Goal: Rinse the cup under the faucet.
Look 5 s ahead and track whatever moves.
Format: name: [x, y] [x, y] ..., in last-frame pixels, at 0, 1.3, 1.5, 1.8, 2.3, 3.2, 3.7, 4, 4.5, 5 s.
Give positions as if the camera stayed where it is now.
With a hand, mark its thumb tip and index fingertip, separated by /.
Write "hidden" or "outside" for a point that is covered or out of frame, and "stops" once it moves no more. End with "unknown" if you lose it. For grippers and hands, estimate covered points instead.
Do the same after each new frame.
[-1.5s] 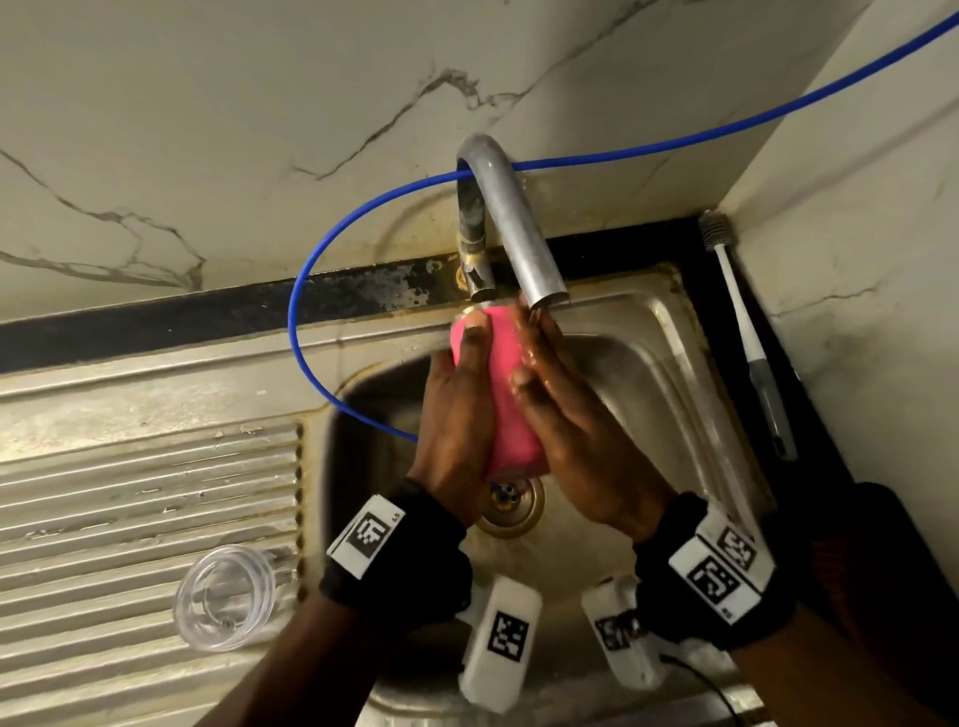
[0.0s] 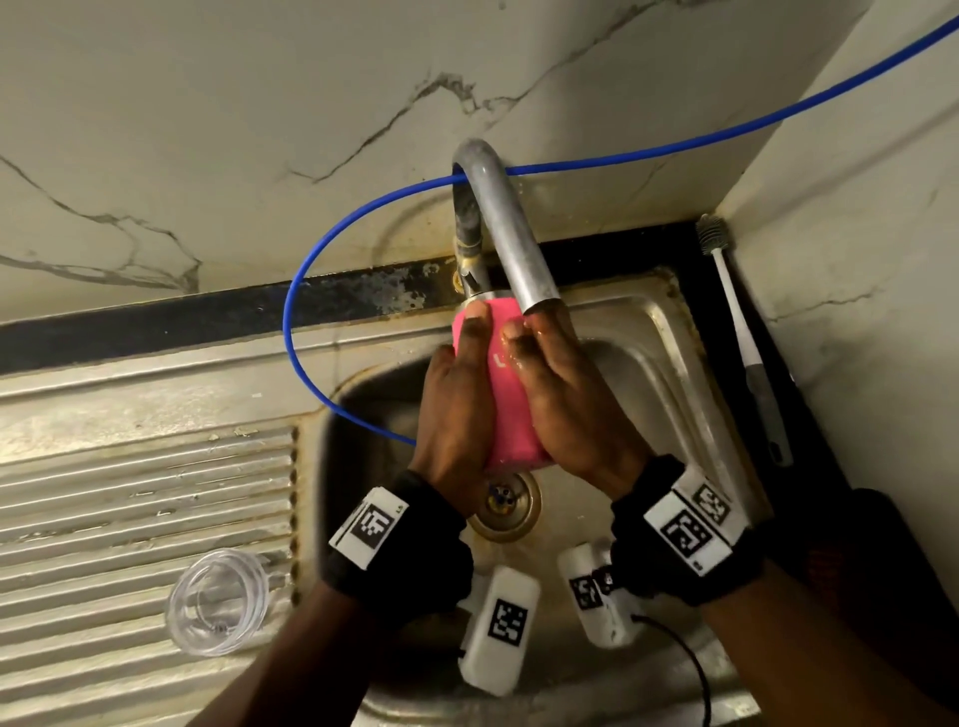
pink tumbler cup: [505, 384] [521, 391] [490, 367] [517, 385] [495, 374] [526, 383] [509, 362] [482, 358] [511, 374] [502, 382]
left hand: [476, 305]/[509, 329] [491, 325]/[512, 336] [450, 304]/[491, 318] [477, 310]/[511, 328] [456, 321]/[505, 335] [515, 328]/[530, 345] [484, 307]/[517, 316] [456, 306]/[515, 323] [473, 327]/[551, 346] [478, 338]/[542, 360]
right hand: [509, 333]/[512, 289] [515, 307]/[506, 311] [493, 393]/[498, 326] [525, 342]/[530, 294] [507, 386]/[506, 317] [543, 291]/[526, 302] [509, 317]/[519, 292] [497, 381]/[485, 320] [560, 301]/[535, 313] [519, 334]/[511, 314]

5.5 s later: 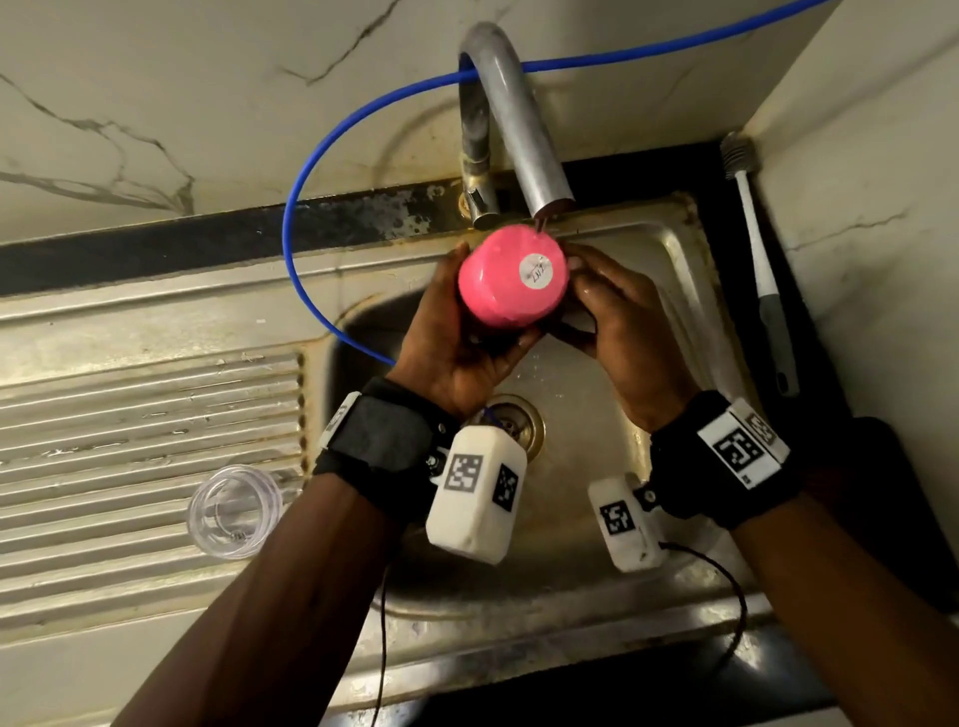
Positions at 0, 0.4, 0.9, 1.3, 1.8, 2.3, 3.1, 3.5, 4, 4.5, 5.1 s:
pink tumbler cup: [511, 279] [533, 276] [525, 279] [494, 291] [512, 304] [476, 279] [501, 282] [485, 284] [482, 286] [489, 290] [475, 287]
left hand: [475, 245]/[522, 286] [491, 247]/[544, 278] [479, 251]/[526, 285] [478, 239]/[473, 266] [470, 275]/[513, 281] [426, 262]/[465, 280] [439, 260]/[471, 275] [430, 257]/[461, 274] [431, 250]/[458, 278] [447, 281]/[490, 302] [421, 280]/[449, 286]
right hand: [565, 273]/[540, 248] [524, 265]/[556, 226] [538, 275]/[547, 225] [568, 292]/[549, 262] [552, 287]/[557, 267] [507, 331]/[500, 310] [500, 365]/[478, 311] [484, 361]/[466, 327] [465, 359]/[458, 325] [470, 318]/[512, 313] [468, 380]/[473, 339]

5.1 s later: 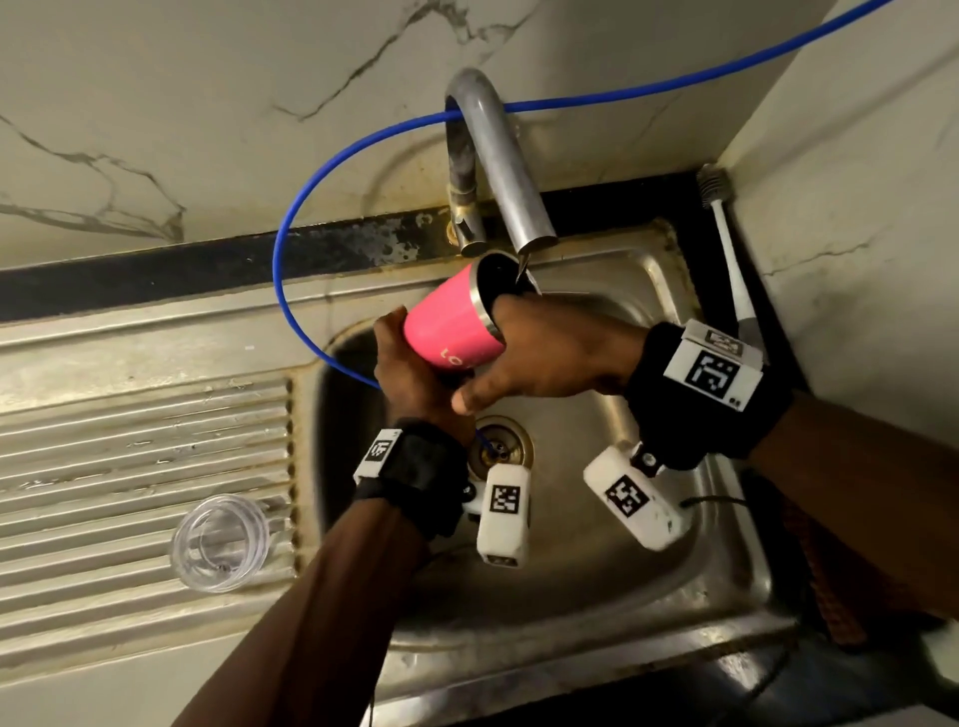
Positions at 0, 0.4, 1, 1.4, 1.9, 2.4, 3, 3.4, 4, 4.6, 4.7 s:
pink tumbler cup: [465, 315] [472, 327] [478, 319] [486, 328] [482, 323] [504, 334] [514, 329] [513, 388] [527, 404] [522, 428] [497, 445]
left hand: [411, 307]/[439, 313] [419, 314]/[453, 315] [437, 306]/[474, 324] [441, 318]/[480, 332] [422, 298]/[441, 315] [523, 291]/[470, 260] [486, 345]/[477, 301] [482, 415]/[475, 366] [493, 443]/[483, 387] [485, 459]/[471, 401] [475, 465]/[465, 406]
right hand: [458, 407]/[463, 365] [463, 407]/[456, 375] [463, 363]/[480, 320] [484, 391]/[489, 372] [512, 359]/[504, 335] [494, 396]/[512, 308] [493, 395]/[516, 328] [500, 444]/[519, 369] [510, 465]/[542, 389] [496, 490]/[535, 408] [479, 505]/[513, 423]

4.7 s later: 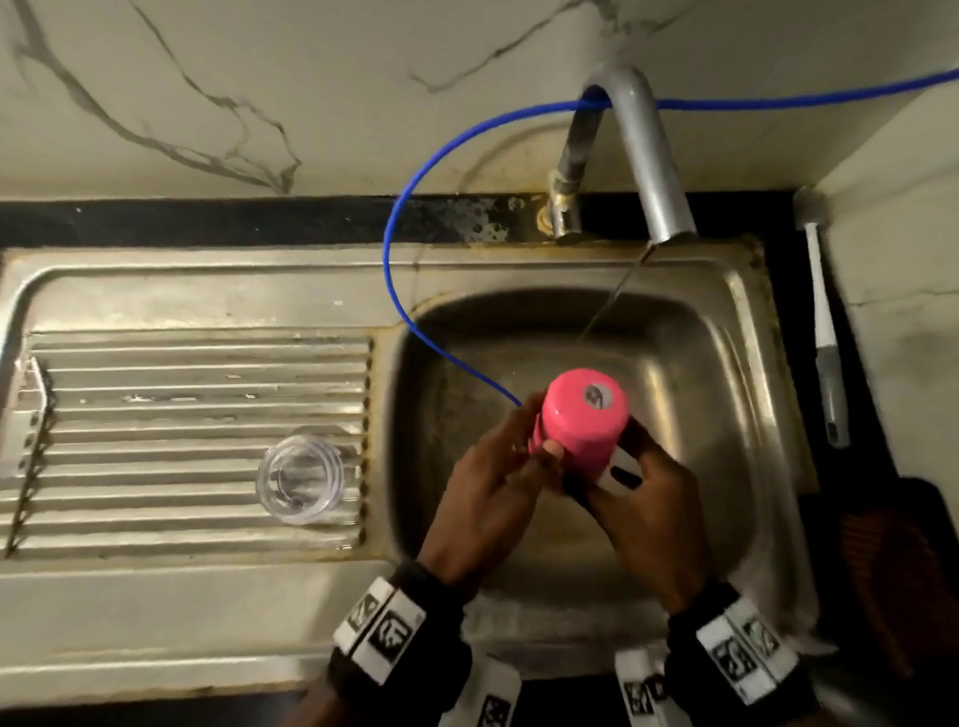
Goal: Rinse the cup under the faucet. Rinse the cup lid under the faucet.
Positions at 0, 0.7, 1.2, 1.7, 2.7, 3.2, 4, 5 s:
pink tumbler cup: [577, 427] [272, 368] stops
clear plastic cup lid: [300, 478] [300, 478] [300, 478] [299, 480] [587, 363] [591, 320] [604, 322] [598, 315]
left hand: [557, 442]/[550, 386] [224, 399]/[220, 336] [215, 390]/[213, 329] [176, 454]/[177, 415] [553, 335]/[584, 343] [563, 264]/[599, 295] [573, 248]/[599, 285] [588, 250]/[603, 292]
right hand: [555, 480]/[595, 409] [252, 423]/[291, 345] [241, 407]/[303, 336] [317, 461]/[333, 456] [611, 361]/[618, 347] [612, 327]/[610, 324] [606, 300]/[611, 298] [613, 338]/[602, 354]

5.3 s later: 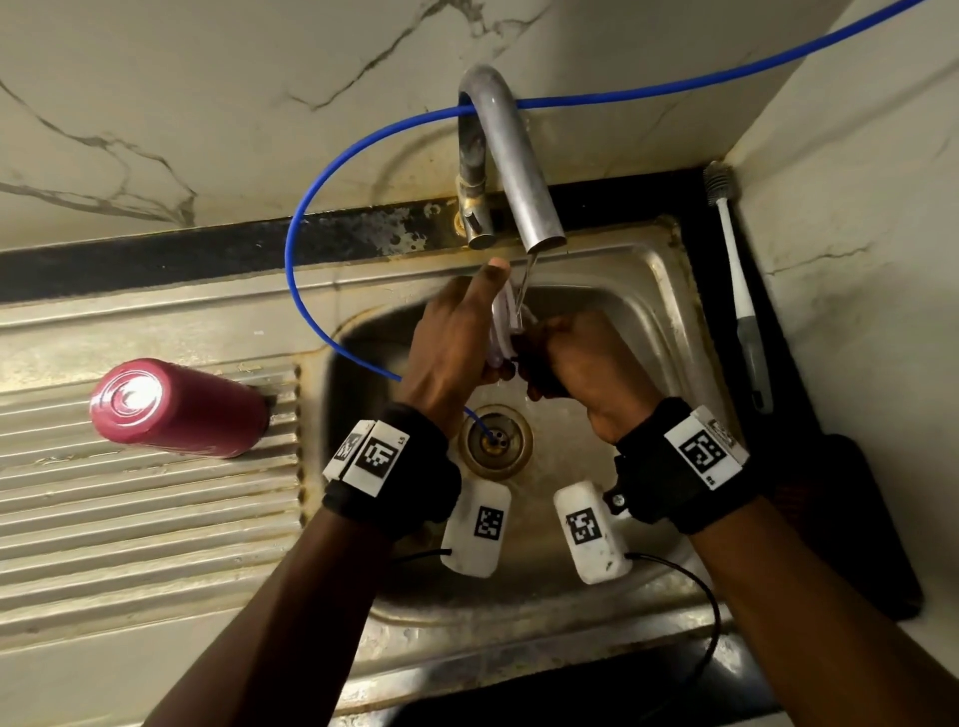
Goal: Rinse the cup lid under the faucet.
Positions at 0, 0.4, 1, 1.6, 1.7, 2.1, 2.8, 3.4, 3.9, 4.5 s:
left hand: [489, 252]/[502, 279] [472, 260]/[522, 315] [469, 271]/[523, 327] [489, 257]/[526, 308] [488, 261]/[524, 310] [496, 254]/[521, 315] [479, 257]/[509, 298] [480, 256]/[518, 307] [482, 274]/[533, 317] [484, 255]/[505, 276]
right hand: [515, 334]/[510, 353] [505, 311]/[514, 315] [502, 311]/[518, 333] [523, 327]/[527, 340] [521, 322]/[528, 340] [519, 309]/[529, 311] [524, 330]/[517, 344] [513, 311]/[526, 317] [508, 301]/[532, 323] [520, 327]/[517, 342]

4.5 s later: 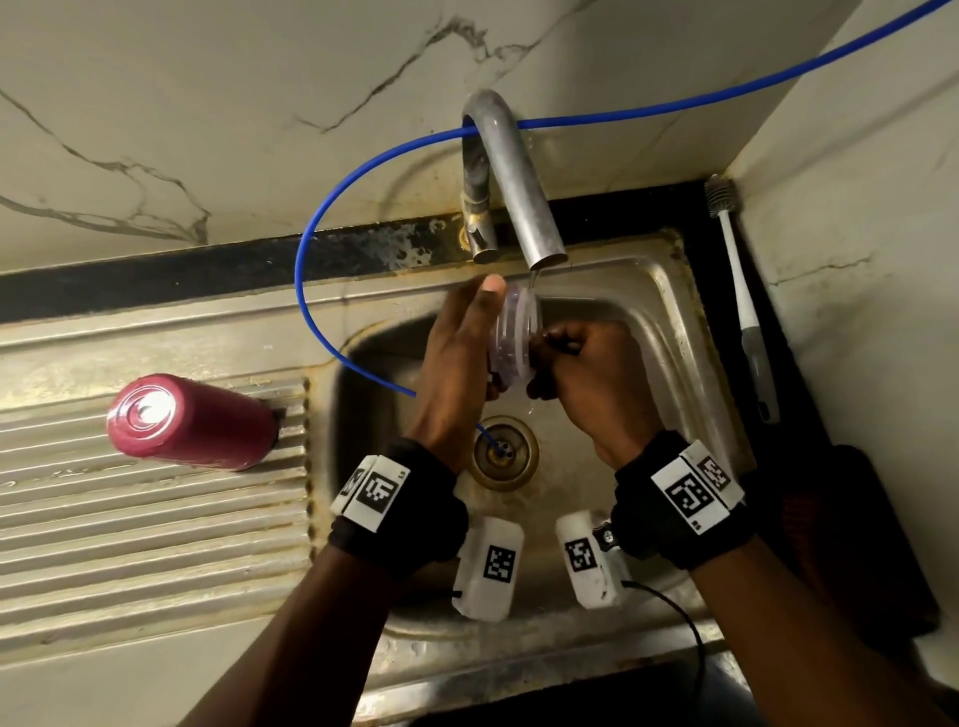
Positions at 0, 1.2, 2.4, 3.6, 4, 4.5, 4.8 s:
left hand: [487, 271]/[509, 290] [495, 278]/[528, 314] [474, 265]/[506, 312] [493, 263]/[540, 314] [499, 273]/[565, 322] [486, 267]/[541, 306] [485, 273]/[541, 311]
right hand: [524, 340]/[521, 355] [514, 302]/[532, 316] [518, 300]/[540, 338] [534, 314]/[538, 300] [521, 307]/[501, 303] [529, 340]/[491, 312] [547, 348]/[513, 334]

